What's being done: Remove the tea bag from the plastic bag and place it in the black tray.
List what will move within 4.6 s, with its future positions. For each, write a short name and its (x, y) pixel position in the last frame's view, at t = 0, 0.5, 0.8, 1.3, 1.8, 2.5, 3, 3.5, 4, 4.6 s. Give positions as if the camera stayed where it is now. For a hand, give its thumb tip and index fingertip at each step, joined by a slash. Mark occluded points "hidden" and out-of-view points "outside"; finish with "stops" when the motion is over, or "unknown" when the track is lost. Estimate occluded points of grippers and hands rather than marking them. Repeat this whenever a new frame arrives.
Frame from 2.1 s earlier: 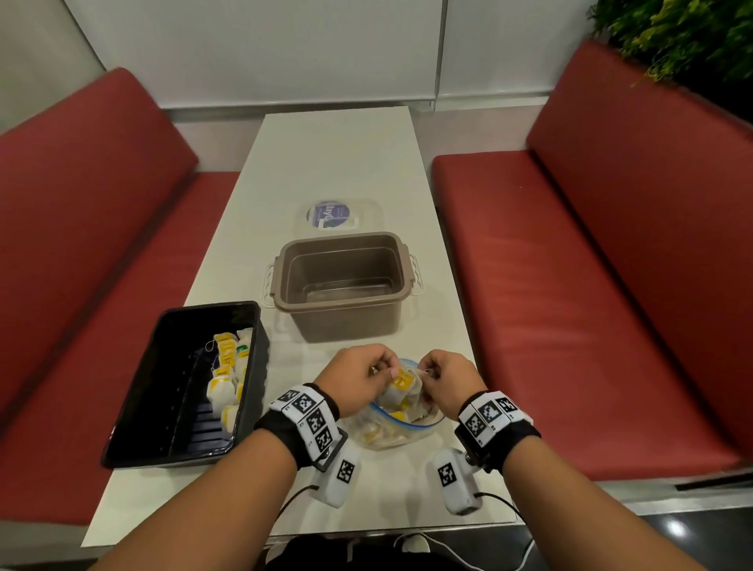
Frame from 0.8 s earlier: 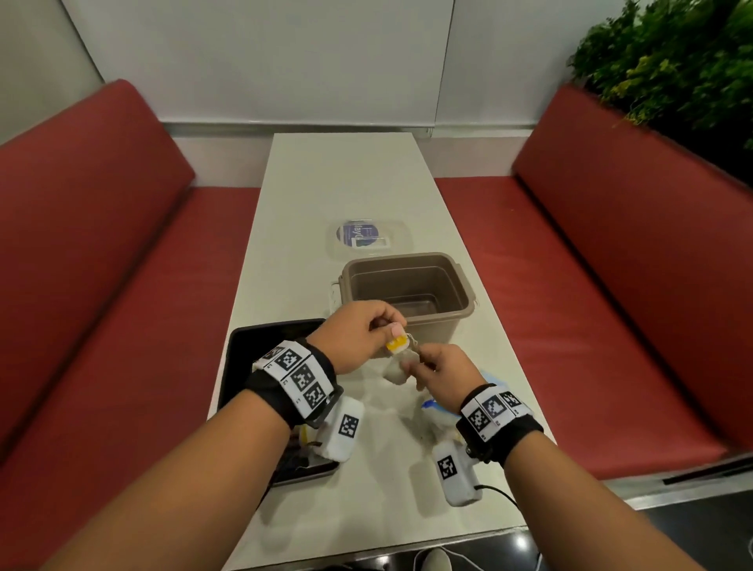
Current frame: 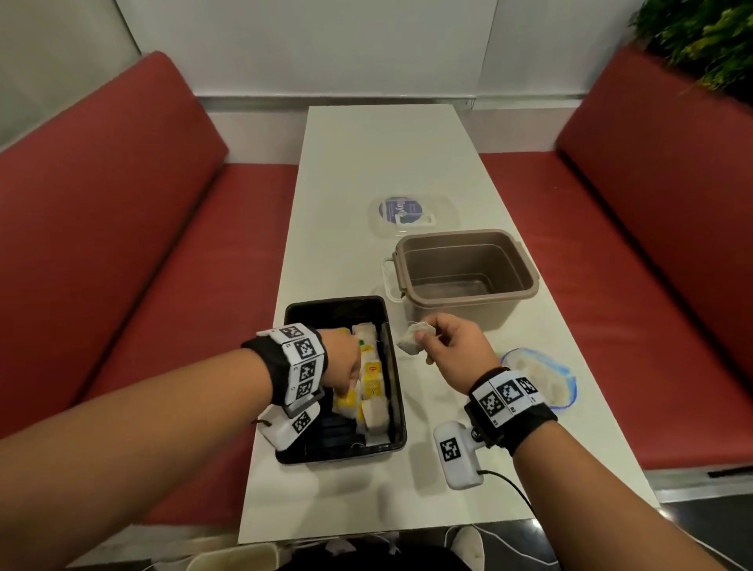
clear zip bag with blue seal: (541, 379) (541, 379) (541, 379) (541, 379) (541, 379) (541, 379) (608, 398) (601, 404) (617, 402) (591, 401)
tea bag with yellow tag: (413, 339) (415, 351) (407, 356) (373, 363) (344, 424) (349, 418) stops
left hand: (344, 389)/(343, 382) (346, 387)/(354, 371) (351, 387)/(355, 368) (377, 358)/(378, 343) (347, 417)/(348, 409) (372, 371)/(351, 366) (537, 373)/(520, 375) (507, 402)/(497, 381) (526, 394)/(514, 385) (495, 334)/(491, 334)
right hand: (419, 333)/(418, 337) (423, 342)/(420, 346) (410, 350)/(408, 346) (382, 359)/(392, 352) (385, 373)/(393, 358) (419, 338)/(429, 345) (553, 370)/(542, 371) (541, 409)/(531, 373) (535, 393)/(522, 388) (526, 405)/(513, 402)

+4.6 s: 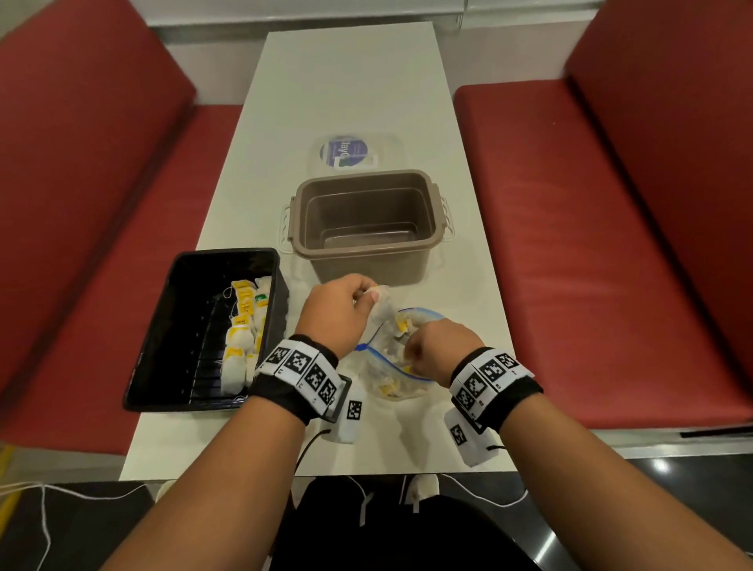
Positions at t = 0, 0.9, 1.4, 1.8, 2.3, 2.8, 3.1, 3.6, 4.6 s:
clear zip bag with blue seal: (394, 365) (372, 354) (364, 349) (361, 349) (313, 331) stops
tea bag with yellow tag: (379, 311) (197, 349) (221, 389) (223, 388) (210, 389) (210, 389) (210, 389) hidden hidden
tea bag with yellow tag: hidden (411, 348) (412, 354) (410, 355) (382, 301) (317, 258) (255, 275) (225, 394) (227, 389)
left hand: (374, 289)/(375, 289) (208, 341)/(214, 337) (227, 382)/(236, 380) (243, 369)/(243, 355) (345, 303)/(331, 305) (309, 265)/(302, 270) (246, 273)/(252, 256) (214, 384)/(230, 378) (287, 292)/(278, 292)
right hand: (416, 364)/(407, 361) (418, 337)/(403, 343) (420, 357)/(415, 359) (422, 354)/(414, 361) (396, 299)/(384, 294) (323, 270)/(323, 268) (268, 285)/(275, 291) (264, 314)/(277, 302) (357, 304)/(353, 313)

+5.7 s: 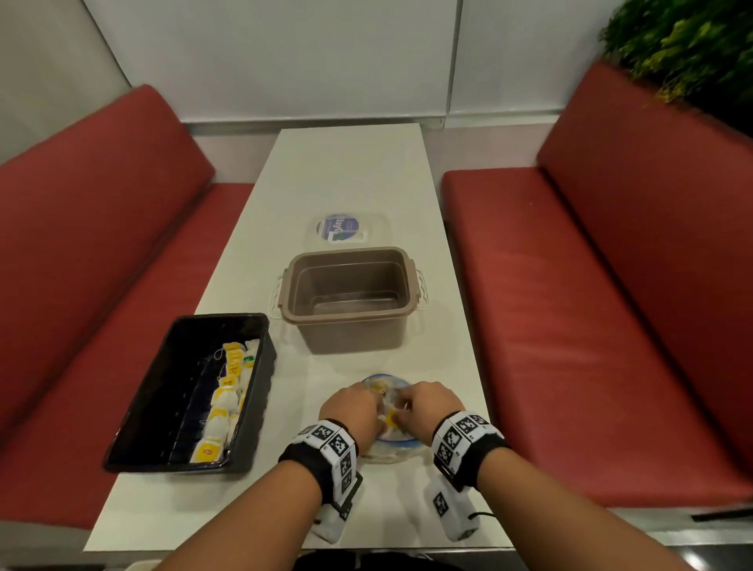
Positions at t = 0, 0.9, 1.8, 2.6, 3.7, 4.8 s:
tea bag with yellow tag: hidden (372, 360) (202, 369) (207, 354) hidden (208, 350)
tea bag with yellow tag: hidden (336, 349) (86, 337) (107, 338) (209, 365) (210, 366)
left hand: (380, 422)/(378, 413) (335, 346)/(335, 345) (82, 333)/(83, 334) (102, 333)/(107, 332) (153, 361)/(154, 355) (325, 341)/(330, 339)
right hand: (396, 414)/(397, 412) (373, 358)/(369, 365) (196, 359)/(208, 358) (212, 347)/(208, 340) (214, 356)/(221, 352) (347, 336)/(340, 345)

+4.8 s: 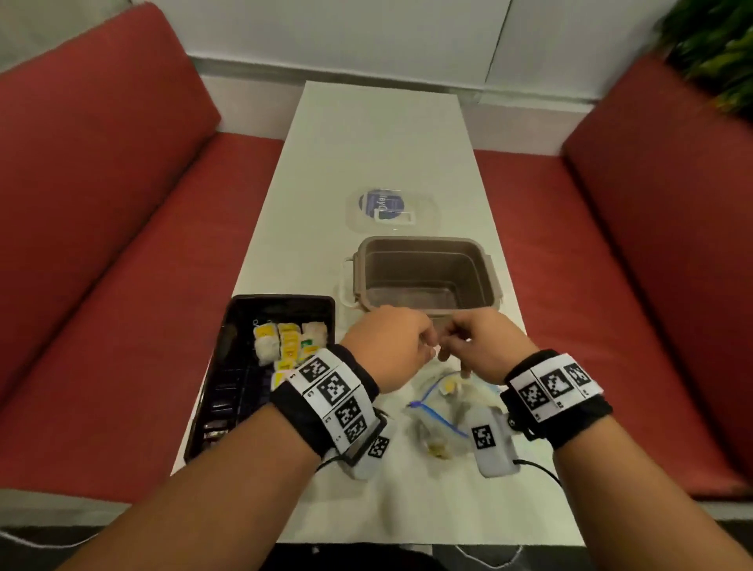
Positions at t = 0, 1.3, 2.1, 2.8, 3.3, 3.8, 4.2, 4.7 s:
clear zip bag with blue seal: (442, 417) (520, 447) (529, 423) stops
tea bag with yellow tag: hidden (476, 391) (304, 346) (266, 362) (269, 361) (269, 365) (269, 368) hidden
tea bag with yellow tag: hidden hidden (454, 372) (425, 374) (403, 365) (359, 337) (306, 333) (269, 374)
left hand: (433, 345)/(434, 342) (463, 383)/(458, 385) (306, 330)/(305, 324) (261, 345)/(264, 333) (265, 334)/(266, 328) (361, 338)/(355, 328) (303, 324)/(302, 320) (257, 368)/(257, 355)
right hand: (446, 338)/(439, 347) (486, 426)/(479, 408) (457, 366)/(447, 360) (441, 379)/(426, 372) (401, 364)/(408, 366) (354, 334)/(365, 334) (329, 345)/(344, 338) (319, 363)/(332, 350)

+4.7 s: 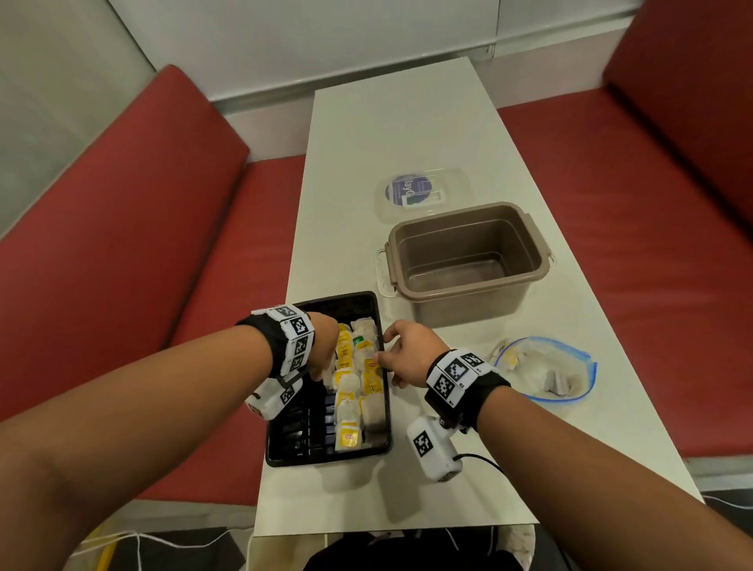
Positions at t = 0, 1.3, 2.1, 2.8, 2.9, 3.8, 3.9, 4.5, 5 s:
clear zip bag with blue seal: (546, 370) (546, 370) (610, 392) (572, 393) (566, 394) (552, 407) (549, 412) (516, 399) (505, 395)
tea bag with yellow tag: hidden hidden hidden hidden hidden (560, 367) (567, 368) (534, 369) (343, 361)
tea bag with yellow tag: hidden hidden hidden hidden hidden hidden hidden (554, 380) (513, 378)
left hand: (317, 370)/(315, 358) (401, 321)/(393, 332) (512, 351)/(511, 347) (511, 362)/(513, 359) (515, 368)/(511, 352) (577, 392)/(553, 356) (584, 392)/(557, 366) (531, 360)/(525, 341) (354, 348)/(340, 344)
right hand: (372, 356)/(383, 342) (475, 339)/(470, 346) (563, 388)/(540, 353) (565, 371)/(546, 353) (565, 368)/(543, 354) (567, 365)/(563, 366) (565, 364)/(568, 366) (552, 347)/(548, 350) (503, 343)/(520, 349)

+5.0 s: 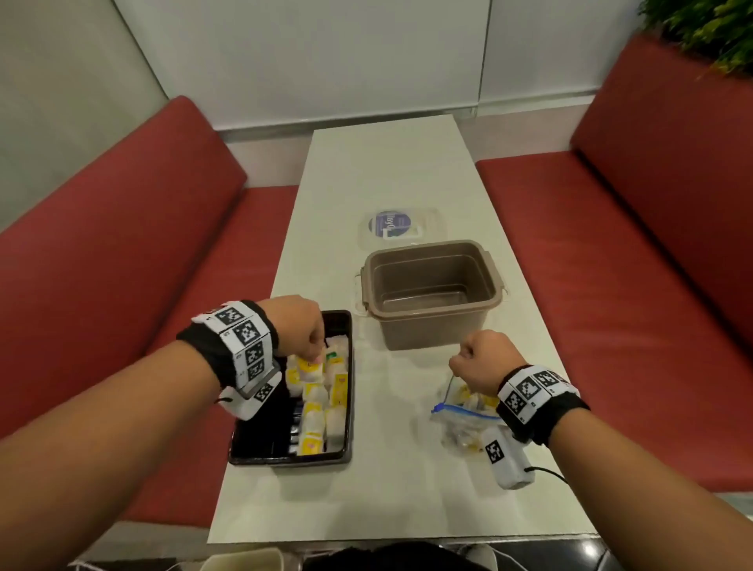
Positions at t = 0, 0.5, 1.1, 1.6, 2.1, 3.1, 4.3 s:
clear zip bag with blue seal: (466, 421) (466, 421) (466, 421) (466, 421) (466, 421) (488, 415) (487, 422)
tea bag with yellow tag: (311, 366) (301, 391) (290, 391) hidden hidden (295, 388) (295, 388)
tea bag with yellow tag: (462, 392) (437, 374) (349, 343) (274, 402) (290, 398) (295, 405) (295, 405)
tea bag with yellow tag: hidden hidden hidden hidden hidden (495, 400) (509, 381)
left hand: (323, 357)/(311, 353) (273, 415)/(309, 361) (295, 361)/(297, 352) (257, 367)/(243, 361) (255, 375)/(248, 380) (475, 388)/(481, 390) (494, 406)/(499, 388)
right hand: (457, 361)/(471, 367) (437, 371)/(433, 374) (348, 341)/(355, 343) (277, 394)/(275, 393) (280, 393)/(294, 366) (505, 391)/(498, 385) (519, 387)/(527, 386)

